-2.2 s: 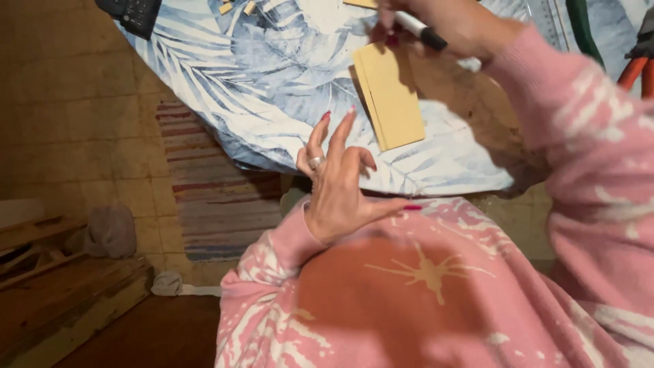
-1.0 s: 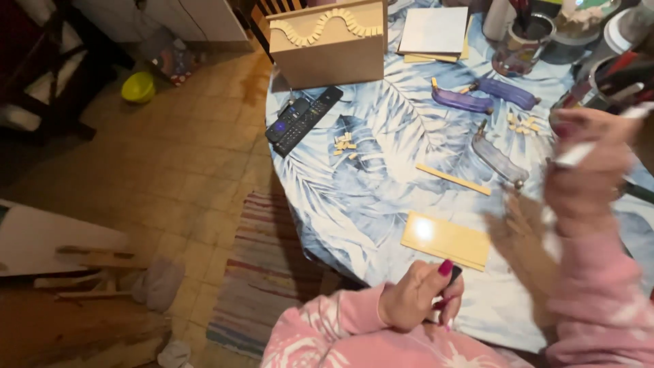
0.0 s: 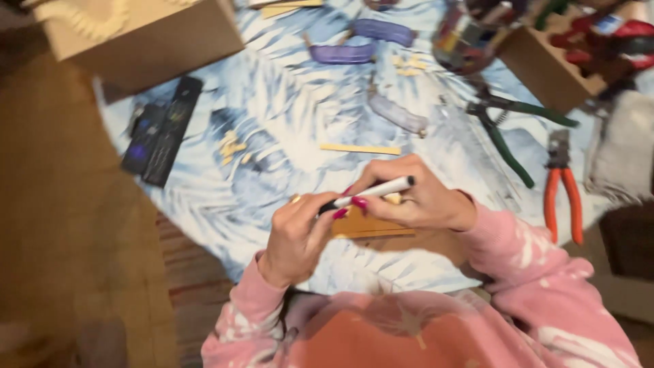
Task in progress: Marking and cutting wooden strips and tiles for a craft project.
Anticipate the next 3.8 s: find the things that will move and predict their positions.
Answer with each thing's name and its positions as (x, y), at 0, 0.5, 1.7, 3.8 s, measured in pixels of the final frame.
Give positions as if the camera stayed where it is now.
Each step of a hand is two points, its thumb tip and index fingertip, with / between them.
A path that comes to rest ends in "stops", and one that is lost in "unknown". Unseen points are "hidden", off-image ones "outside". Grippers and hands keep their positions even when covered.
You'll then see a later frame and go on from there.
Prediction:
white marker pen: (376, 191) (361, 182) (432, 138) (432, 138)
black marker cap: (328, 208) (326, 209) (438, 166) (438, 166)
left hand: (336, 215)/(340, 199) (347, 204)/(349, 191) (357, 207)/(351, 177) outside
right hand: (363, 202)/(354, 195) (367, 187)/(367, 191) outside outside

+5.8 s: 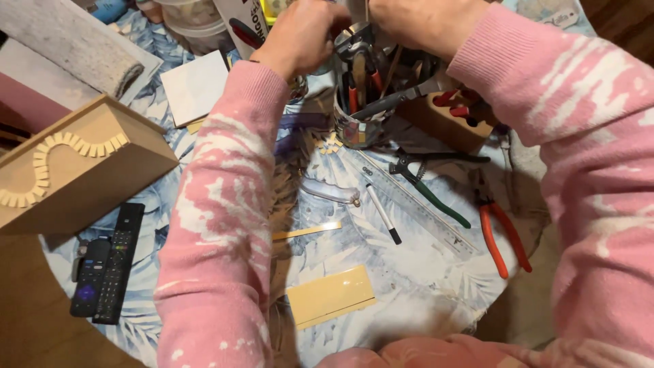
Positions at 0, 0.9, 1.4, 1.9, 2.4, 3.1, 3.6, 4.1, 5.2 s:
left hand: (329, 40)/(347, 22) (327, 53)/(348, 16) (334, 63)/(358, 22) (310, 58)/(306, 61) (298, 243)/(291, 218) outside outside outside outside
right hand: (379, 16)/(385, 13) (376, 50)/(386, 34) (385, 54)/(392, 44) unknown

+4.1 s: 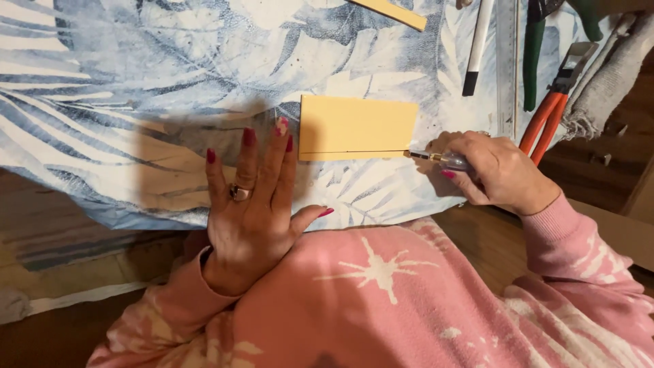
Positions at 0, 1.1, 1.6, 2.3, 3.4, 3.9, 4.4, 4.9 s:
clear-handled glass cutter: (446, 159) (442, 159) (441, 162) (437, 160) (435, 161) (432, 161) (430, 163) (426, 163)
left hand: (330, 210)/(290, 141) (326, 208)/(293, 144) (324, 209)/(294, 148) (321, 210)/(292, 144) (325, 207)/(295, 144) (326, 206)/(292, 144) (327, 207)/(297, 147) (330, 208)/(301, 149)
right hand: (452, 170)/(453, 149) (449, 170)/(446, 148) (454, 175)/(447, 148) (449, 173)/(445, 145) (446, 175)/(444, 145) (443, 179)/(449, 153) (443, 180)/(444, 152) (440, 175)/(447, 154)

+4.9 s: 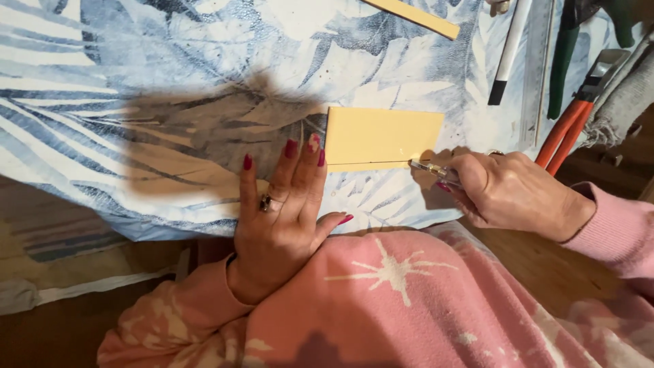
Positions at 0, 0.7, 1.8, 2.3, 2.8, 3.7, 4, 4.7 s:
clear-handled glass cutter: (445, 175) (437, 175) (427, 176) (420, 179) (412, 179) (398, 178) (394, 176) (375, 179)
left hand: (344, 218)/(319, 157) (344, 218)/(318, 158) (341, 222)/(317, 158) (340, 224)/(315, 158) stops
right hand: (458, 188)/(467, 167) (450, 191)/(458, 169) (435, 195)/(443, 170) (425, 199)/(433, 175) (414, 197)/(429, 176) (402, 195)/(418, 179) (396, 193)/(414, 180) (375, 199)/(394, 180)

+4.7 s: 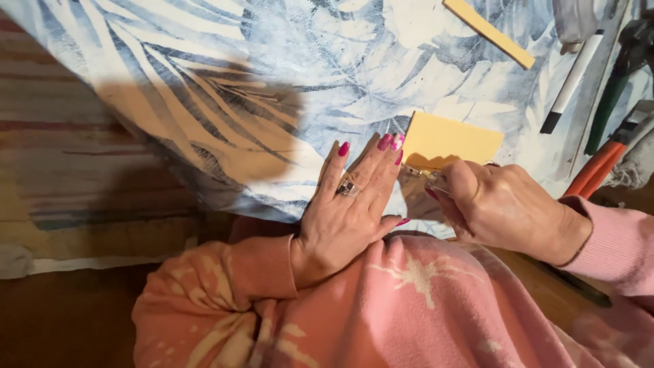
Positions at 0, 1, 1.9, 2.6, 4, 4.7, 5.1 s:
yellow rectangular tile: (452, 143) (452, 143) (554, 184) (570, 139) (481, 125) (480, 127) (489, 133)
clear-handled glass cutter: (435, 180) (502, 199) (558, 161) stops
orange-handled pliers: (610, 150) (610, 150) (606, 180) (524, 207) (447, 193) stops
left hand: (399, 219)/(394, 153) (413, 185)/(452, 105) (638, 238)/outside outside (514, 136)/(589, 102) (523, 137)/(583, 107) (528, 150)/(614, 113)
right hand: (440, 196)/(463, 181) (508, 210)/(545, 211) (604, 212)/(652, 218) (595, 279)/(568, 266) (503, 266)/(488, 253) (504, 268)/(488, 245) (498, 264)/(488, 253)

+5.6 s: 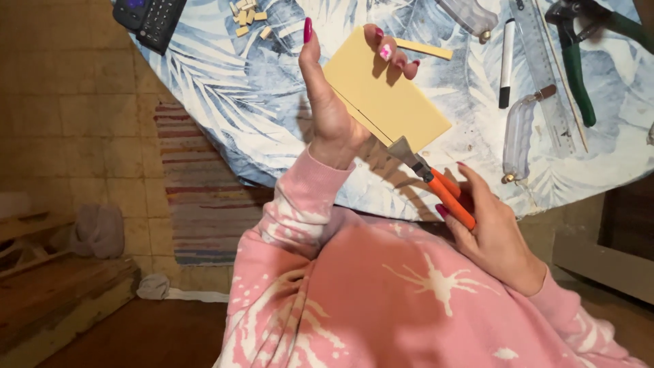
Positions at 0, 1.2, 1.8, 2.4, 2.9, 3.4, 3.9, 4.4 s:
yellow rectangular tile: (386, 92) (400, 92) (427, 25) (417, 41) (468, 224) (390, 153) (377, 154) (381, 161)
orange-handled pliers: (429, 179) (445, 177) (478, 125) (512, 134) (639, 139) (564, 141) (499, 159) (488, 162)
thin yellow strip with pointed end: hidden hidden (415, 62) (435, 66) (452, 69) stops
left hand: (309, 36)/(372, 41) (324, 40)/(387, 48) outside outside (465, 175)/(506, 195) (416, 180)/(410, 181) (396, 192)/(394, 191) (401, 196)/(392, 194)
right hand: (449, 215)/(460, 170) (462, 208)/(458, 184) (495, 155)/(484, 121) (524, 180)/(502, 133) outside/(628, 135) (583, 178)/(586, 136) (545, 189)/(541, 187) (531, 191)/(521, 186)

